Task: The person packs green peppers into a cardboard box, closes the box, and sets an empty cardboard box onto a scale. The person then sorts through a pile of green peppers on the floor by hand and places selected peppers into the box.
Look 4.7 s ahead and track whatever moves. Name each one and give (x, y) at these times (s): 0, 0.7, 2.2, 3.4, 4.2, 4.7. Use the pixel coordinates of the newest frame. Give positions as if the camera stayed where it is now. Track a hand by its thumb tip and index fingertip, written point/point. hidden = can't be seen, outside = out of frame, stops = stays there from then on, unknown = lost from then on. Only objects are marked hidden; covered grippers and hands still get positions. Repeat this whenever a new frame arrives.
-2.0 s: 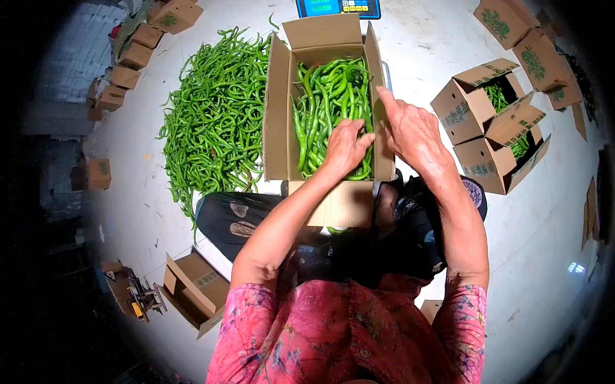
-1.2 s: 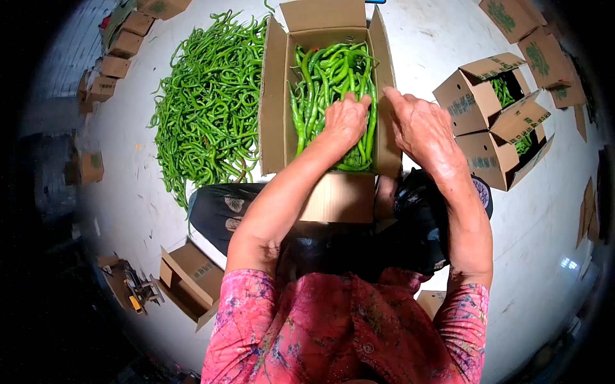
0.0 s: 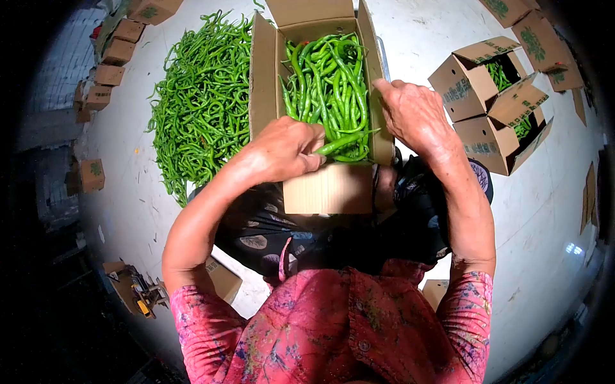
cardboard box of green peppers: (323, 101) (324, 100) (323, 101) (338, 101) (330, 98) (327, 91)
left hand: (318, 156)/(306, 148) (360, 83)/(346, 82) (327, 102)/(316, 94) (267, 101)/(271, 98) (264, 97)/(266, 97) (260, 87)/(265, 86)
right hand: (392, 101)/(387, 91) (383, 100)/(388, 95) (378, 106)/(373, 80) (398, 82)/(402, 85) (384, 91)/(399, 99) (387, 77)/(398, 81)

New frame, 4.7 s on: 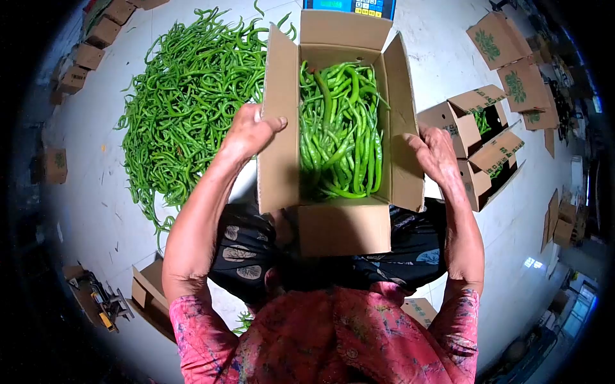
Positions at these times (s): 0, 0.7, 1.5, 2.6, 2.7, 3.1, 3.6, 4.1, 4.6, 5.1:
cardboard box of green peppers: (341, 132) (342, 139) (343, 138) (350, 140) (349, 142) (346, 141) (349, 144) stops
left hand: (282, 120)/(283, 117) (290, 126)/(288, 117) (351, 114)/(337, 101) (316, 121)/(318, 115) (318, 118)/(321, 107) (336, 104)/(340, 94) (338, 148)/(333, 136) (323, 142)/(317, 127) (350, 158)/(366, 142) (354, 262)/(371, 235)
right hand: (411, 137)/(416, 139) (402, 150)/(410, 151) (406, 144)/(414, 130) (427, 167)/(433, 165) (424, 169)/(430, 166) (422, 169)/(429, 162) stops

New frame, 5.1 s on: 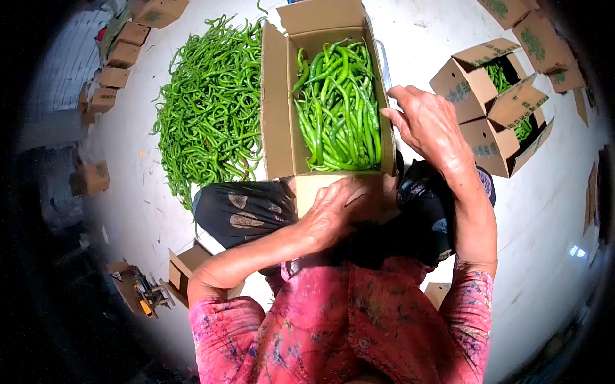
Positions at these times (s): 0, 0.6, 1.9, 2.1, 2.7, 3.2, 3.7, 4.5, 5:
cardboard box of green peppers: (333, 104) (330, 99) (331, 86) (335, 87) (322, 91) (318, 96) (321, 94) (315, 89) (315, 88)
left hand: (351, 224)/(365, 192) (345, 93)/(339, 76) (309, 48)/(305, 34) (305, 57)/(304, 42) (292, 62)/(291, 46) (296, 55)/(287, 30) (291, 30)/(283, 1) (285, 28)/(287, 10) (283, 29)/(289, 16)
right hand: (392, 109)/(402, 102) (383, 94)/(388, 83) (378, 117)/(380, 110) (373, 121)/(375, 121) (357, 124)/(352, 112) (348, 129)/(334, 109) (333, 87)/(319, 74) (300, 81)/(310, 57) (307, 75)/(308, 59)

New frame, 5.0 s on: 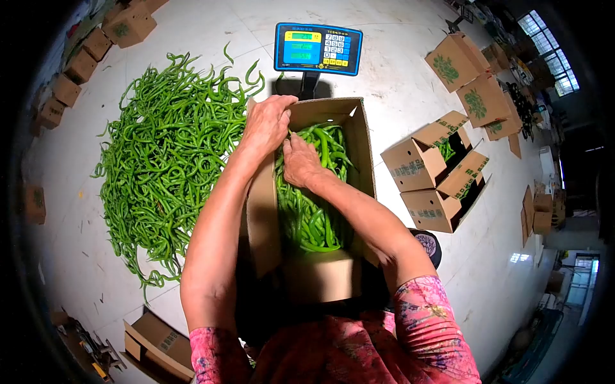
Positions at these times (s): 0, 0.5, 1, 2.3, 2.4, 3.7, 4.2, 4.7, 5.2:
cardboard box of green peppers: (315, 187) (311, 190) (315, 196) (311, 193) (310, 191) (317, 188) (307, 197) (317, 195) (317, 195)
empty cardboard box: (158, 349) (158, 349) (158, 349) (158, 349) (158, 349) (158, 349) (158, 349) (169, 355) (120, 211)
left hand: (287, 112)/(295, 98) (273, 117)/(274, 108) (290, 145)/(295, 137) (305, 182)/(299, 138) (307, 192)/(298, 141) (318, 214)/(318, 165) (153, 319)/(131, 320) (151, 345)/(148, 350) (89, 332)/(68, 286)
right hand: (290, 159)/(289, 139) (283, 166)/(288, 145) (289, 172)/(293, 168) (342, 247)/(337, 231) (338, 236)/(333, 223) (358, 248)/(358, 230) (340, 266)/(335, 253) (326, 293)/(322, 286) (330, 331)/(330, 327)

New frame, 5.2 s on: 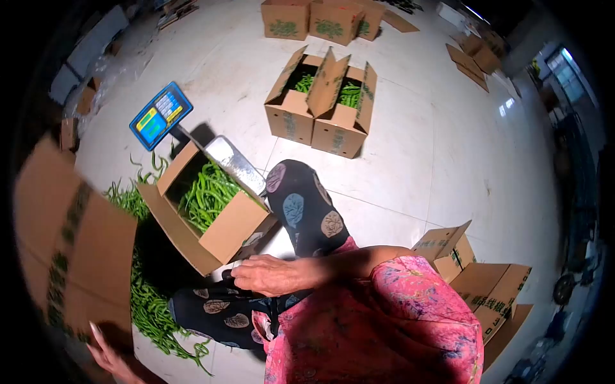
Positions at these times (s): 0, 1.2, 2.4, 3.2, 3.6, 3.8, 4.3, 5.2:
cardboard box of green peppers: (207, 200) (207, 200) (205, 197) (204, 201) (188, 202) (197, 203) (199, 201) (224, 122)
empty cardboard box: (77, 245) (398, 186) (389, 191) stops
left hand: (99, 340)/(88, 324) (383, 204)/(388, 195) (185, 186)/(170, 167) (195, 198)/(180, 183) (156, 210)/(133, 202) (179, 227)/(177, 222) (178, 227)/(180, 227) (168, 152)/(169, 145)
right hand: (251, 288)/(247, 284) (356, 198)/(352, 190) (245, 246)/(231, 226) (247, 241)/(235, 221) (248, 218)/(236, 200) (251, 207)/(253, 185) (246, 201)/(253, 195) (269, 75)/(288, 84)

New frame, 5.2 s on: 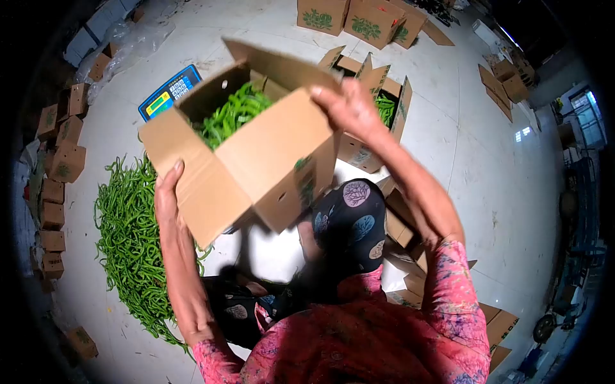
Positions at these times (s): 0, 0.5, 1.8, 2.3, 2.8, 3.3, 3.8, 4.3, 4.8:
cardboard box of green peppers: (252, 139) (349, 60) (361, 79) (367, 68) (373, 66) (375, 64) (372, 69) (372, 85) (370, 98)
left hand: (181, 164)/(182, 153) (291, 69)/(295, 66) (350, 96)/(351, 92) (398, 86)/(362, 63) (308, 22)/(295, 10) (340, 50)/(330, 36) (339, 48)/(327, 35) (350, 83)/(344, 61) (349, 171)/(343, 158)
right hand: (314, 92)/(333, 105) (406, 18)/(409, 14) (403, 119)/(389, 123) (401, 122)/(397, 121) (409, 84)/(406, 78) (449, 70)/(453, 70) (422, 69)/(425, 71) (400, 78)/(410, 66) (415, 180)/(419, 160)

